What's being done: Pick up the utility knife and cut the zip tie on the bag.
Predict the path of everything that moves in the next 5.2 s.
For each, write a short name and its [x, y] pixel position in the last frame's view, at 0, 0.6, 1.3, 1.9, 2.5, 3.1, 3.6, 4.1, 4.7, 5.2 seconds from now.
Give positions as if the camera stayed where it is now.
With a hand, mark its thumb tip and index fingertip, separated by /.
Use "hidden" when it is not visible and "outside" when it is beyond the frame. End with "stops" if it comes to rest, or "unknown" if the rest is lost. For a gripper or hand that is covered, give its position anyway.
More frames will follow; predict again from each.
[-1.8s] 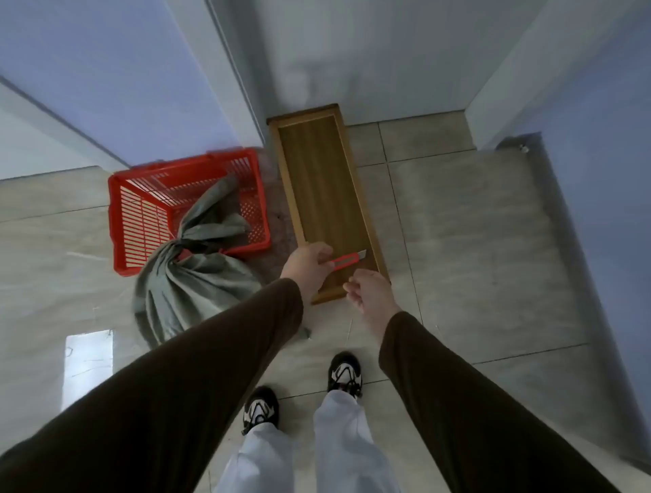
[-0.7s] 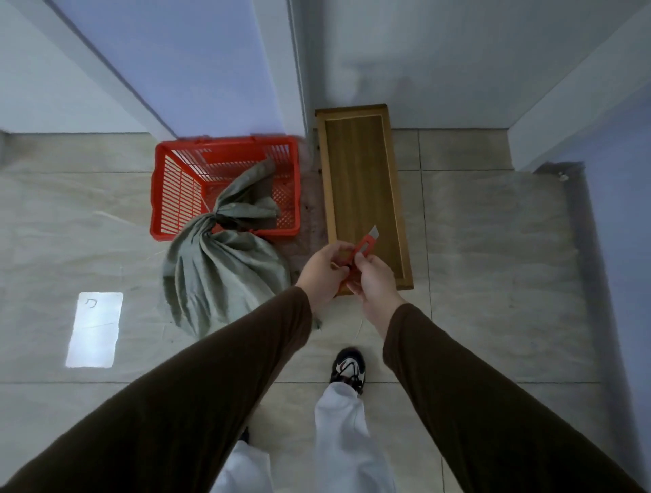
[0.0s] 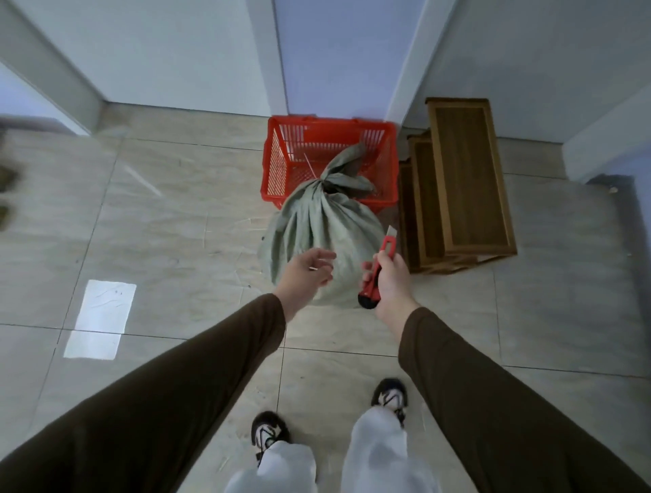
red utility knife: [378, 268] [349, 223] [332, 266] [330, 253] [319, 256] [317, 257] [318, 262] [316, 268] [317, 265] [321, 264]
gray-green woven bag: [321, 229] [321, 229] [313, 259] [313, 264] [307, 276] [309, 280] stops
white zip tie: [314, 174] [314, 174] [301, 206] [304, 228] [284, 250] [292, 249] [288, 250] [282, 248] [284, 248] [289, 249]
left hand: [324, 271]/[332, 261] [301, 219]/[293, 210] [308, 249]/[307, 241] [290, 259]/[292, 250] [295, 264]/[290, 239] [302, 265]/[296, 243] [298, 261]/[298, 246] [295, 260]/[288, 243] [297, 258]/[289, 246] [300, 258]/[296, 252]
right hand: [380, 253]/[373, 256] [341, 212]/[344, 206] [322, 255]/[316, 255] [310, 255]/[310, 246] [301, 261]/[298, 255] [304, 263]/[297, 246] [302, 263]/[301, 247] [306, 268]/[309, 264] [308, 263]/[310, 258] [309, 261]/[314, 256]

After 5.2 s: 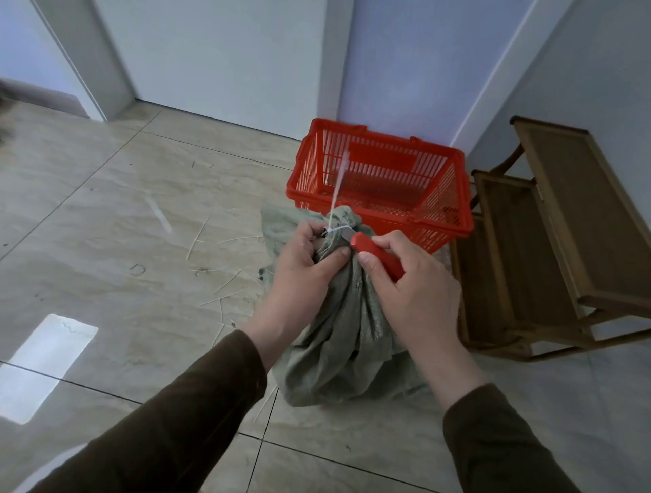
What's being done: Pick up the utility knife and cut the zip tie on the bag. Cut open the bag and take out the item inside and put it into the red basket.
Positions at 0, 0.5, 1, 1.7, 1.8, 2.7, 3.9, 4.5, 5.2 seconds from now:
red utility knife: [387, 260] [392, 263] [385, 273] [380, 244] [378, 250] [397, 239] outside hidden hidden
gray-green woven bag: [344, 315] [344, 314] [330, 318] [338, 299] [343, 295] [351, 272] outside hidden hidden
white zip tie: [331, 226] [347, 230] [341, 241] [315, 219] [326, 220] [181, 292] hidden hidden hidden
left hand: [346, 250]/[341, 236] [347, 257]/[340, 247] [338, 264]/[332, 257] [324, 219]/[339, 219] [320, 216]/[346, 214] [348, 203]/[352, 200] outside unknown
right hand: [367, 249]/[373, 246] [372, 254]/[381, 250] [356, 264]/[364, 265] [340, 240]/[356, 251] [334, 249]/[349, 239] [364, 222]/[360, 211] outside unknown

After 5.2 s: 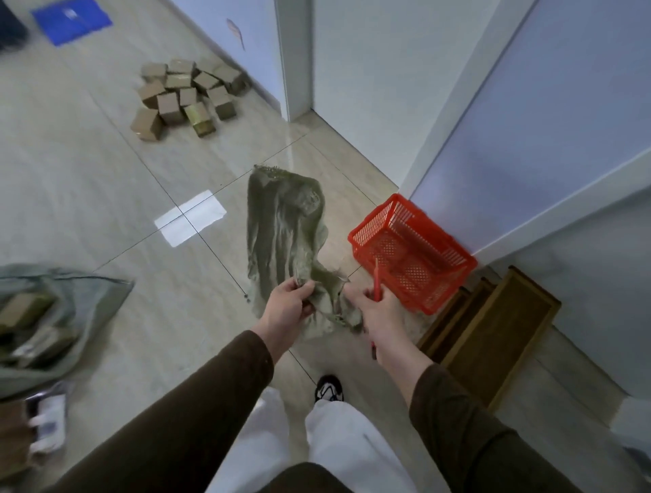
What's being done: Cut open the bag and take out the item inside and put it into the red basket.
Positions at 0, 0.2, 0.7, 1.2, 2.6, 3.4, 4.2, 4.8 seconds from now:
red utility knife: [376, 300] [350, 279] [353, 288] [371, 280] [342, 278] [331, 318] [336, 320] [344, 323]
gray-green woven bag: [293, 254] [289, 251] [283, 268] [284, 273] [305, 284] [308, 298] [312, 300] [324, 328]
left hand: [312, 286]/[319, 287] [306, 292]/[309, 294] [310, 292]/[265, 272] [272, 318]/[282, 299] [301, 291]/[311, 293] [300, 293]/[307, 298] [305, 301]/[313, 305] [320, 320]/[319, 326]
right hand: [345, 284]/[356, 299] [312, 282]/[337, 270] [338, 280]/[336, 279] [337, 286]/[358, 268] [325, 281]/[329, 283] [328, 316]/[332, 308] [336, 319]/[338, 312] [339, 325]/[341, 325]

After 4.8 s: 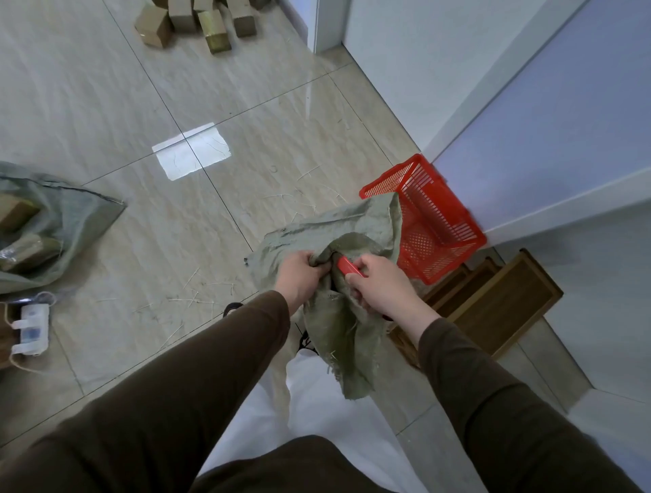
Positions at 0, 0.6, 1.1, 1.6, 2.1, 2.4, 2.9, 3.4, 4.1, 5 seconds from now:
red utility knife: [354, 271] [374, 227] [399, 228] [423, 215] [360, 213] [377, 217] [394, 212] [333, 260] [330, 248] [391, 213]
gray-green woven bag: [331, 274] [327, 258] [331, 247] [325, 277] [332, 291] [342, 291] [346, 288] [336, 295] [336, 289] [357, 291]
left hand: [328, 266]/[327, 271] [313, 232]/[315, 235] [281, 254]/[278, 245] [305, 229]/[301, 225] [307, 247]/[309, 238] [307, 238]/[320, 238] [303, 227]/[319, 240] [310, 226]/[315, 244] [314, 210]/[314, 238] [331, 198]/[343, 208]
right hand: [349, 273]/[350, 273] [339, 228]/[362, 237] [380, 217]/[379, 218] [403, 211]/[413, 202] [340, 210]/[339, 221] [362, 212]/[357, 222] [383, 204]/[383, 217] [344, 268]/[342, 257] [337, 254]/[335, 243] [376, 209]/[377, 209]

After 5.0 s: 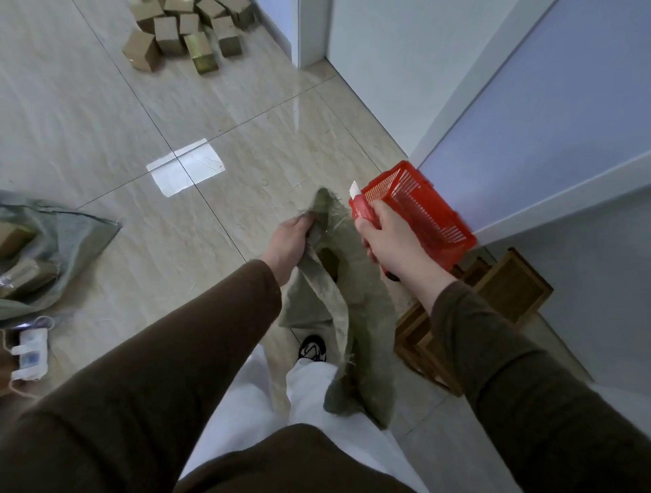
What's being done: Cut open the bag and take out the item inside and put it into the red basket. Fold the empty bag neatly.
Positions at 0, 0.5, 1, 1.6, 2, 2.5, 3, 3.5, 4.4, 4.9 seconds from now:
red utility knife: [370, 224] [359, 220] [371, 205] [376, 310] [355, 285] [356, 224] [441, 175] [442, 183] [602, 78] [488, 171]
gray-green woven bag: [344, 300] [331, 301] [334, 296] [312, 280] [316, 282] [334, 283] [354, 253] [371, 194] [423, 163] [410, 192]
left hand: [313, 212]/[326, 220] [298, 229]/[305, 233] [303, 241]/[297, 239] [274, 210]/[281, 209] [290, 222]/[302, 221] [321, 248]/[331, 244] [387, 162]/[389, 168] [434, 50]/[440, 68] [438, 68]/[439, 75] [557, 65]/[540, 94]
right hand: [355, 221]/[357, 221] [345, 221]/[345, 217] [347, 212]/[351, 220] [343, 308]/[373, 280] [333, 286]/[341, 287] [330, 237]/[331, 230] [396, 165]/[391, 162] [372, 192]/[454, 121] [555, 7]/[526, 54] [457, 146]/[461, 149]

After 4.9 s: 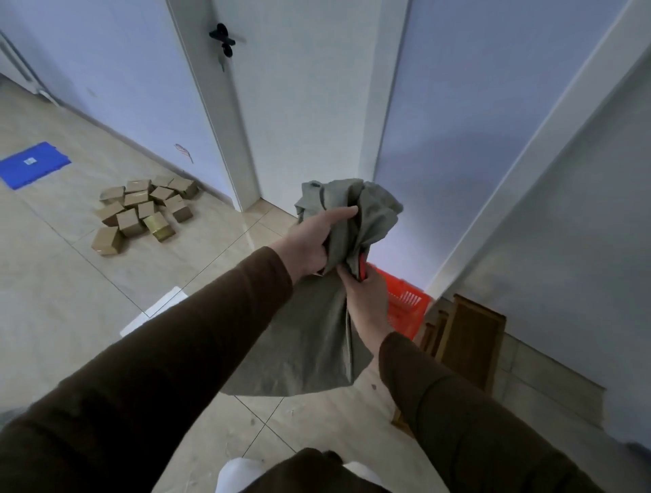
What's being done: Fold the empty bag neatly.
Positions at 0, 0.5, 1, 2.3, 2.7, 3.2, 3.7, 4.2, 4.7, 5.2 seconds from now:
red utility knife: [363, 268] [393, 249] hidden [406, 259] [391, 219] [455, 224] [508, 235] [481, 217] [492, 194] [478, 175]
gray-green woven bag: [317, 300] [321, 289] [326, 305] [355, 247] [372, 256] [390, 266] [414, 272] [390, 244] [407, 230] [408, 215]
left hand: [356, 214]/[364, 222] [224, 301]/[203, 308] [229, 273]/[232, 270] [341, 210]/[343, 206] [370, 220]/[375, 213] [325, 276]/[299, 281] [344, 266]/[337, 267] [326, 203]/[329, 205] [349, 166]/[347, 171] [377, 150]/[381, 152]
right hand: [335, 262]/[344, 259] [365, 243]/[356, 251] [387, 282]/[380, 289] [390, 253]/[392, 255] [374, 220]/[376, 219] [435, 229]/[438, 228] [486, 231]/[487, 233] [456, 228]/[471, 223] [473, 198]/[477, 201] [463, 155]/[462, 166]

